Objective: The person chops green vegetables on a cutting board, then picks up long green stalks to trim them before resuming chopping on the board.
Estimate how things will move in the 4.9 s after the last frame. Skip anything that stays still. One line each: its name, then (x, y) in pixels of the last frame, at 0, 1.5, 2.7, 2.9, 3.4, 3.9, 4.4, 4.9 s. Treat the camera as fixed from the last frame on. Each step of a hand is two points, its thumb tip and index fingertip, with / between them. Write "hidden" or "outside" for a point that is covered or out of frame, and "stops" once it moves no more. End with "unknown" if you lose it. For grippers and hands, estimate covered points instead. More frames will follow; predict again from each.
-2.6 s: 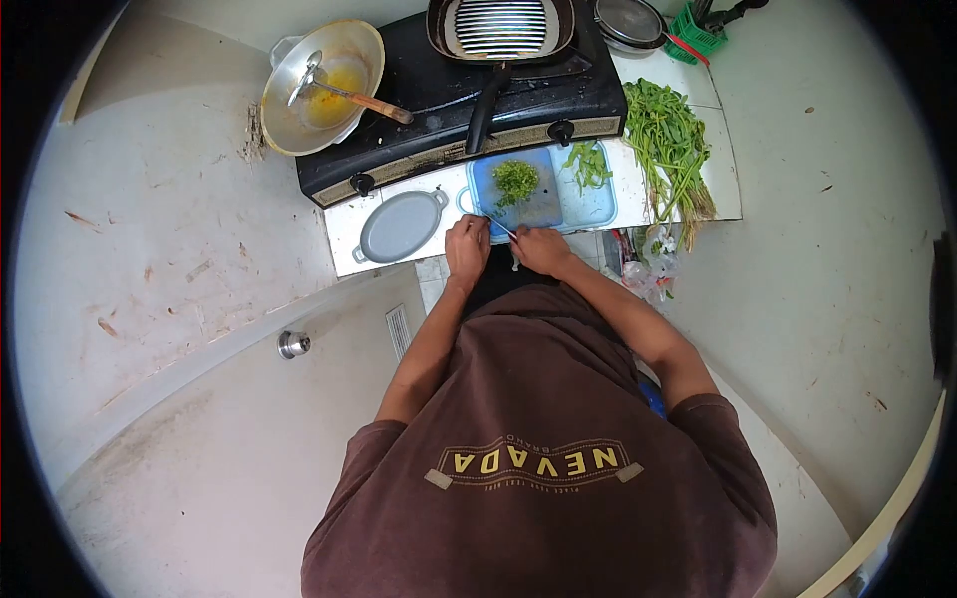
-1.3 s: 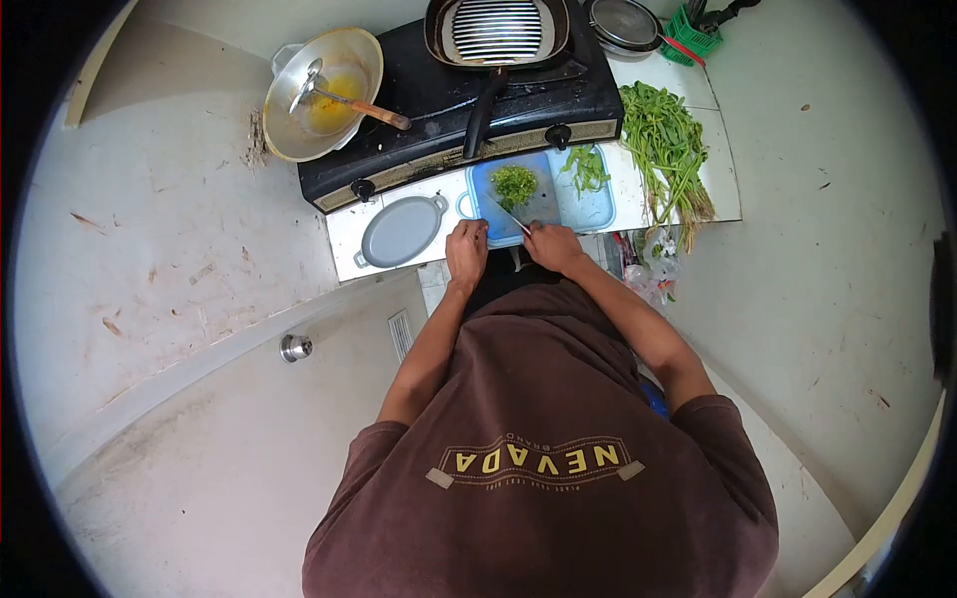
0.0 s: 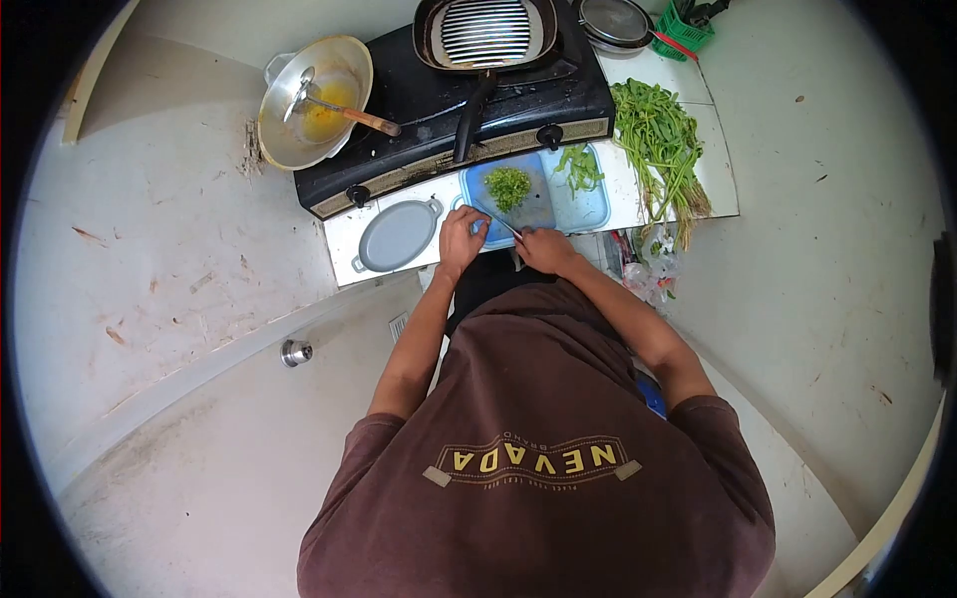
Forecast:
left hand: (485, 224)/(486, 219) (487, 218)/(487, 215) (489, 227)/(491, 223) (486, 233)/(489, 226) (485, 238)/(490, 224) (484, 243)/(491, 223) stops

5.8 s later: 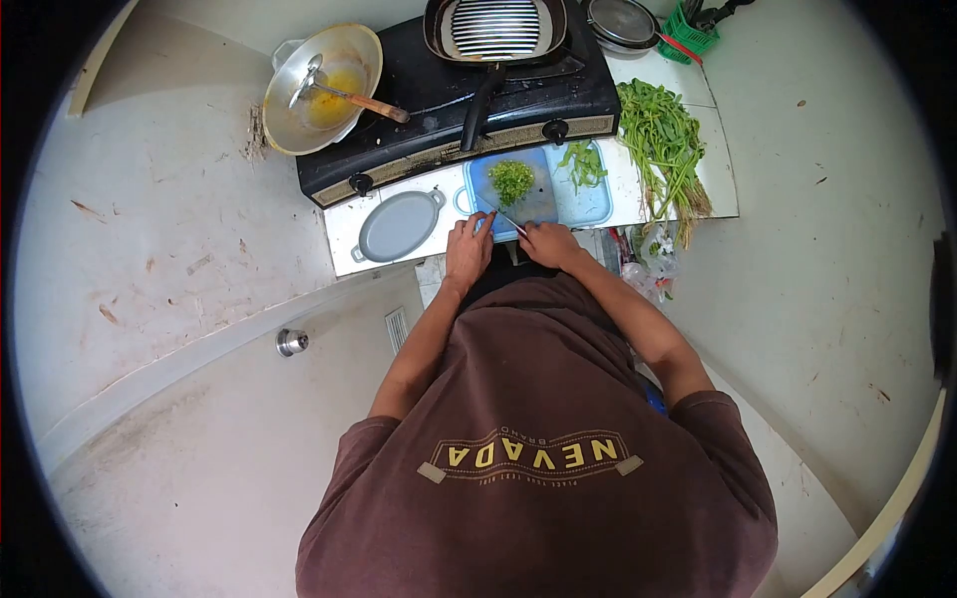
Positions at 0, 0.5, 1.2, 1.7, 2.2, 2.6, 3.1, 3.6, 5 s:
red-handled kitchen knife: (508, 220) (510, 219) (505, 197) (517, 208) (518, 186) (519, 191) (525, 205) (574, 233) (617, 231)
left hand: (489, 236)/(494, 212) (489, 238)/(494, 214) (494, 214)/(500, 193) (475, 207)/(482, 184) (482, 195)/(492, 172) (488, 198)/(500, 180) (486, 206)/(498, 189) (521, 196)/(529, 183) (555, 175)/(562, 170)
right hand: (522, 239)/(533, 235) (520, 236)/(531, 233) (519, 216)/(533, 210) (539, 223)/(550, 218) (531, 195)/(542, 190) (529, 204)/(544, 197) (537, 222)/(550, 218) (581, 255)/(591, 254) (615, 246)/(623, 248)

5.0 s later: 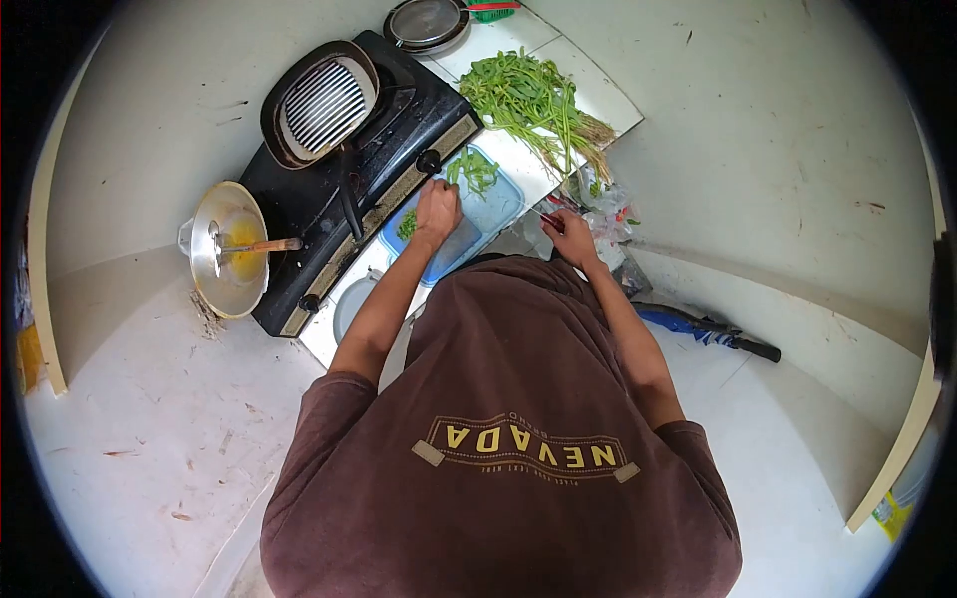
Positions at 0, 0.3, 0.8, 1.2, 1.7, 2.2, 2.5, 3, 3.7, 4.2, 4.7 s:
red-handled kitchen knife: (535, 211) (523, 198) (493, 136) (482, 152) (476, 214) (454, 216) (442, 245) (438, 252) stops
green vegetable stalk: (453, 178) (461, 187) (481, 178) (488, 194) (488, 249) (436, 258) (409, 258) stops
left hand: (453, 198)/(456, 190) (457, 192)/(460, 183) (470, 181)/(470, 177) (492, 199)/(490, 195) (493, 253)/(479, 238) (433, 255)/(434, 253) (407, 263)/(407, 259) stops
right hand: (541, 224)/(551, 220) (535, 218)/(546, 216) (493, 177)/(501, 180) (492, 190)/(498, 194) (494, 243)/(504, 242) (473, 240)/(479, 240) (462, 260)/(477, 257) (456, 265)/(467, 257) (453, 267)/(465, 254) (455, 265)/(467, 255) (446, 268)/(459, 257)

